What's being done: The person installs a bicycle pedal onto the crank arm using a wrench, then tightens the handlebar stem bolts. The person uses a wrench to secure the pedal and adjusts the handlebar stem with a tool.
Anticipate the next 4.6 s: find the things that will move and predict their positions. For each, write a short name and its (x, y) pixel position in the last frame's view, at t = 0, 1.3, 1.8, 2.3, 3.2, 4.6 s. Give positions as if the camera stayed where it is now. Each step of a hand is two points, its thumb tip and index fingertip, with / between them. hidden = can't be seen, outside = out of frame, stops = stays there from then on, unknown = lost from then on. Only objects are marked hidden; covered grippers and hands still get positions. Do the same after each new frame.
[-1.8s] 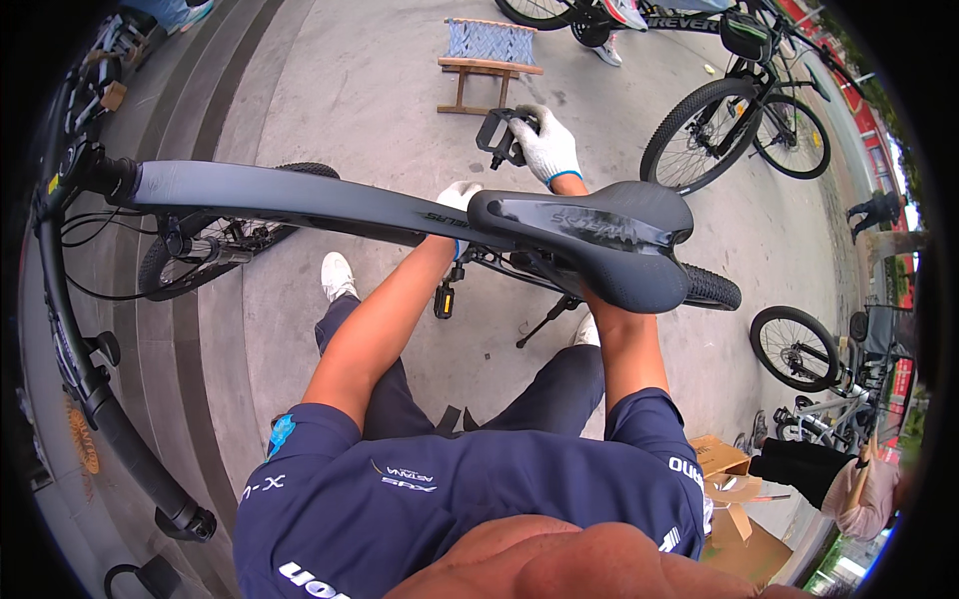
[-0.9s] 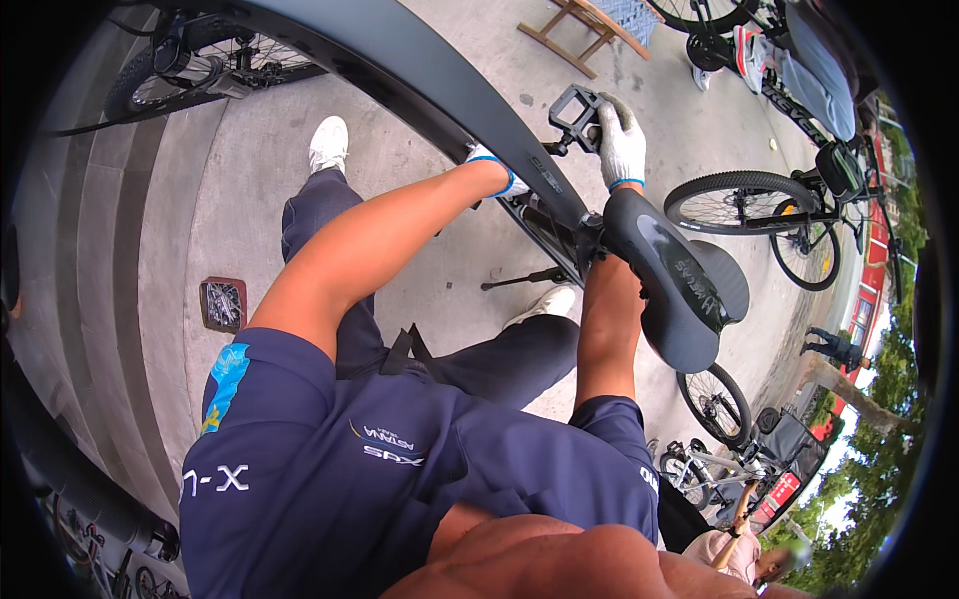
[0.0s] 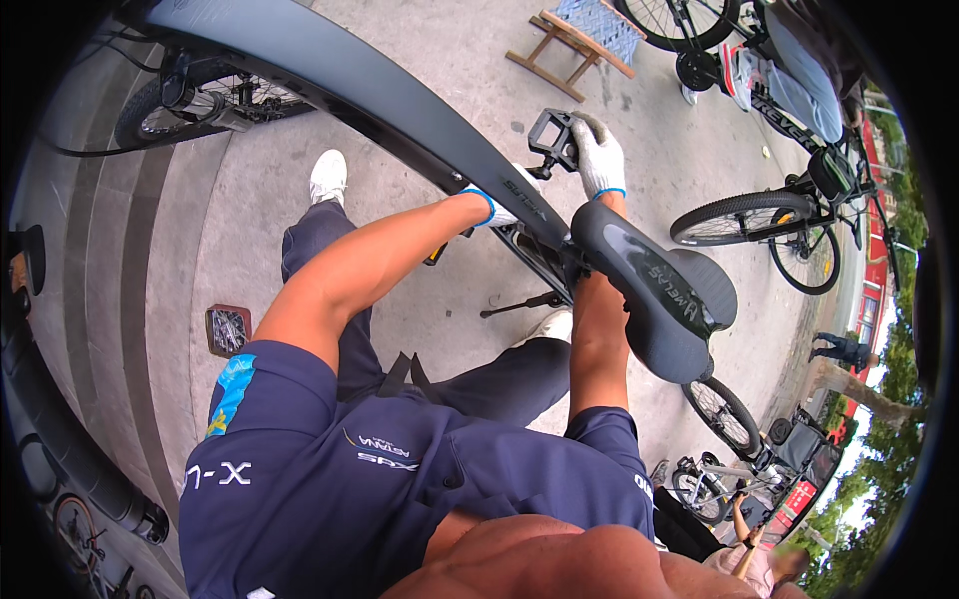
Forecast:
left hand: (534, 212)/(530, 204) (519, 160)/(503, 150) (517, 145)/(515, 146) (516, 145)/(517, 148) (516, 145)/(510, 143) (505, 136)/(508, 142)

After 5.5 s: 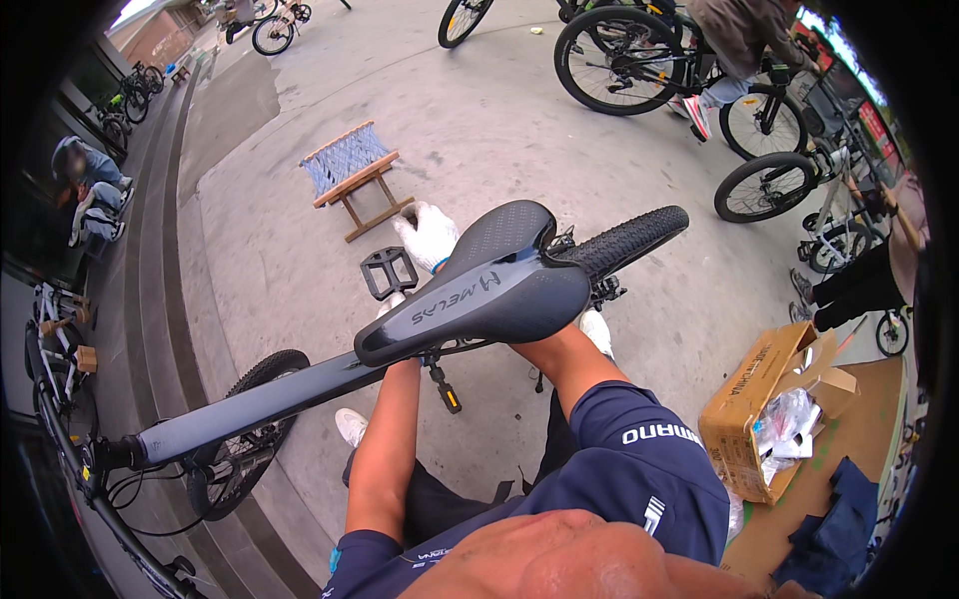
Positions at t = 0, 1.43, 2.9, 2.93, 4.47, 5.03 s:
left hand: (403, 291)/(407, 289) (406, 350)/(404, 339) (532, 481)/(521, 464) (532, 480)/(521, 464) (521, 485)/(511, 468) (518, 481)/(507, 465)
right hand: (394, 225)/(408, 222) (645, 344)/(648, 333) (590, 463)/(592, 460) (590, 463)/(592, 461) (800, 448)/(813, 445) unknown

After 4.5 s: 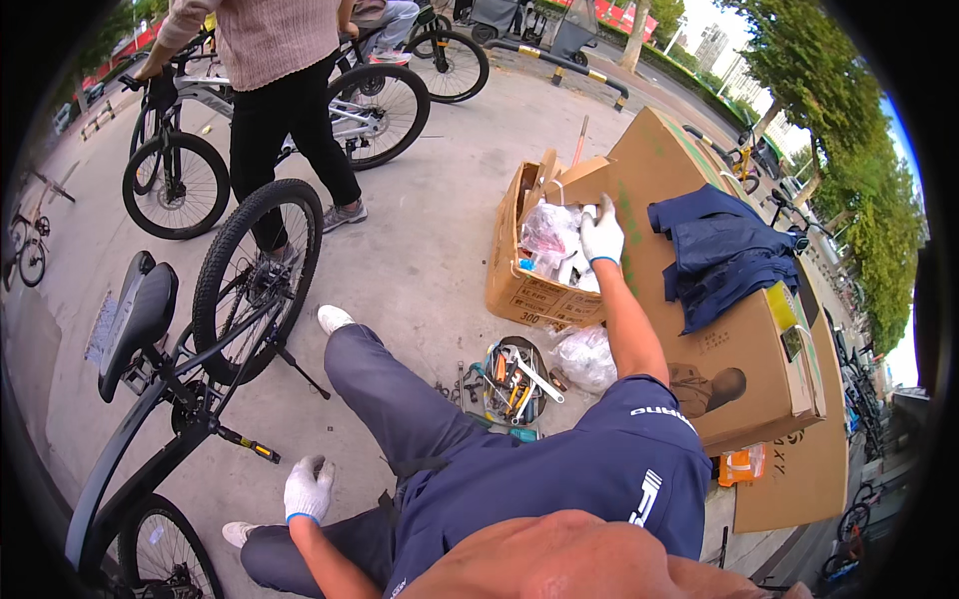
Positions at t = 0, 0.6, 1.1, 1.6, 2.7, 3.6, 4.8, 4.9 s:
left hand: (331, 465)/(320, 461) (330, 465)/(319, 462) (329, 467)/(319, 464) (328, 469)/(317, 467) (265, 467)/(255, 460) stops
right hand: (562, 232)/(578, 219) (716, 119)/(740, 116) (708, 109)/(732, 104) (706, 82)/(729, 75) (263, 454)/(247, 433) (259, 464)/(255, 455) stops

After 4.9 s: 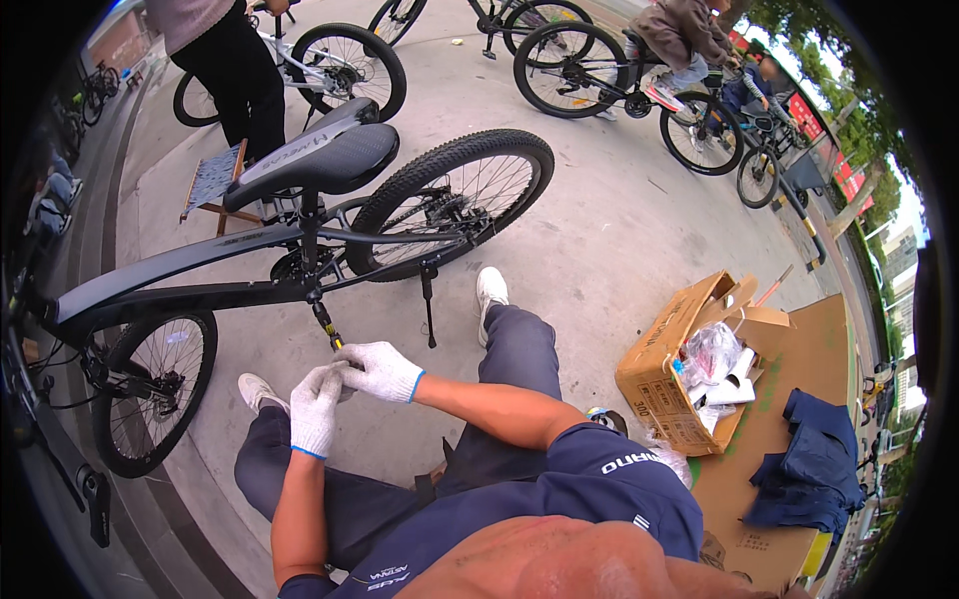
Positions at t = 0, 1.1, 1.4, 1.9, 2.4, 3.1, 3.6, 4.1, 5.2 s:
left hand: (335, 373)/(344, 366) (335, 375)/(338, 364) (337, 377)/(340, 368) (345, 378)/(343, 367) (343, 379)/(341, 369) (347, 378)/(345, 367) (329, 379)/(324, 372) (313, 369)/(311, 360) (325, 379)/(320, 379)
right hand: (337, 373)/(340, 364) (338, 381)/(343, 367) (342, 379)/(334, 363) (348, 367)/(337, 353) (347, 367)/(343, 356) (348, 375)/(354, 368) (377, 311)/(377, 290) (592, 341)/(581, 320) (522, 485)/(522, 485)

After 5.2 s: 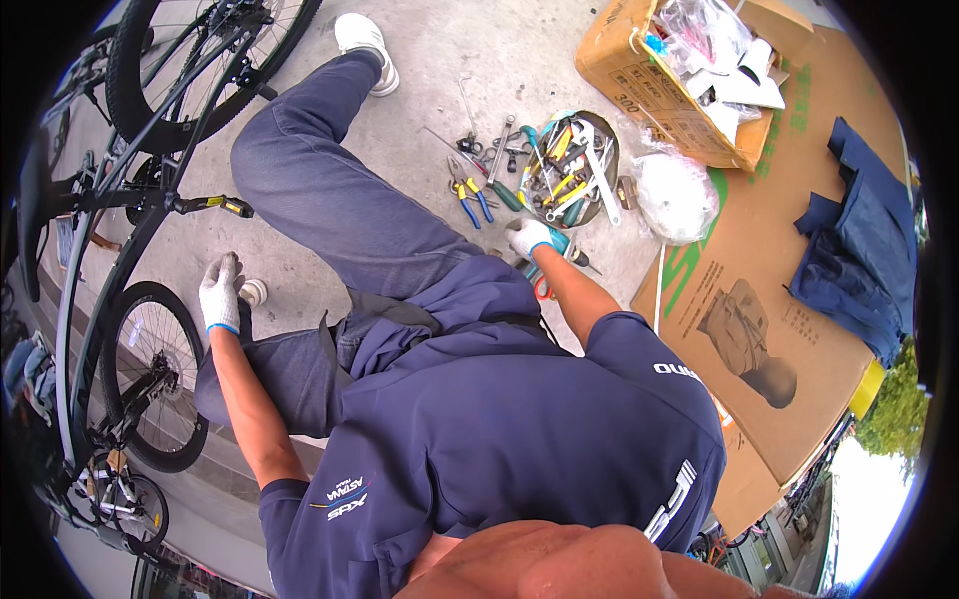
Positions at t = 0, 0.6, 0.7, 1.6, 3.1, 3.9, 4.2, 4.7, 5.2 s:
black bicycle pedal: (235, 207) (235, 207) (235, 207) hidden (191, 283) (147, 270) stops
silver open-end wrench: hidden hidden hidden (126, 225) (108, 335) (134, 285) (119, 275) (113, 271) (117, 265)
left hand: (228, 256)/(231, 254) (240, 258)/(241, 258) (242, 256)/(243, 257) (152, 268)/(156, 222) (131, 355)/(133, 341) (131, 303)/(128, 299) (108, 286)/(110, 293) (110, 287)/(108, 291) (104, 280)/(103, 278)
right hand: (506, 229)/(508, 227) (555, 198)/(561, 209) (553, 195)/(554, 204) (182, 269)/(179, 250) (209, 274)/(215, 261) (210, 211)/(193, 182) (237, 215)/(225, 191) (236, 226)/(226, 204) (235, 224)/(221, 206)

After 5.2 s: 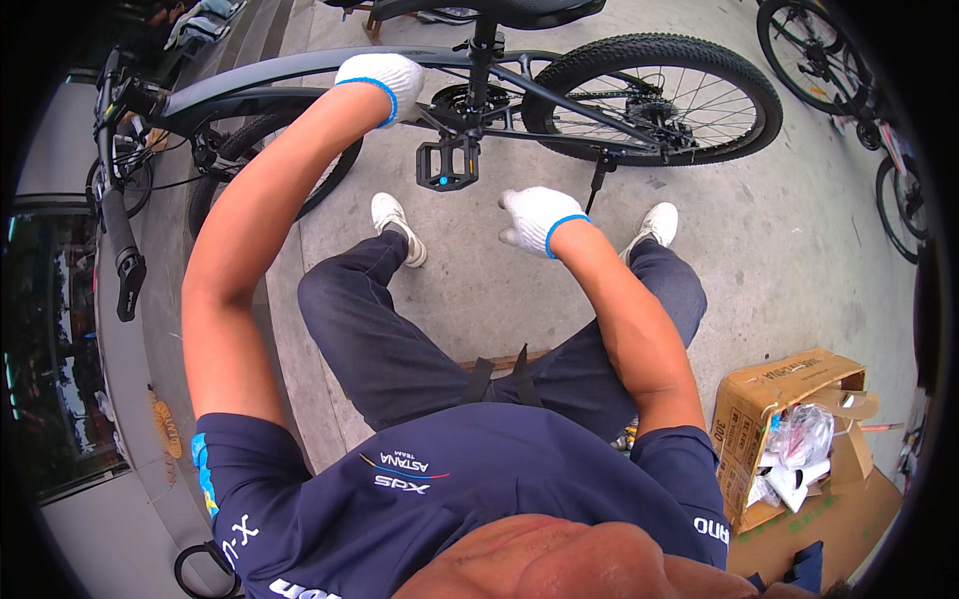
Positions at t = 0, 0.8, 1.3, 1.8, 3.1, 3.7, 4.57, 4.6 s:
black bicycle pedal: (447, 165) (447, 165) (447, 165) (434, 165) (477, 162) (498, 161) (549, 162) (552, 163)
silver open-end wrench: (420, 114) (426, 127) hidden hidden (451, 92) (440, 144) (507, 155) (510, 156)
left hand: (401, 104)/(397, 97) (405, 105)/(406, 104) (417, 108)/(415, 102) (440, 100)/(441, 96) (420, 95)/(401, 105) (417, 152)/(414, 149) (490, 161)/(491, 156) (492, 161)/(491, 157)
right hand: (508, 235)/(510, 206) (510, 232)/(518, 212) (520, 230)/(526, 202) (440, 169)/(460, 166) (487, 162)/(504, 172) (512, 166)/(536, 171) (549, 179)/(571, 169) (551, 179)/(571, 171)

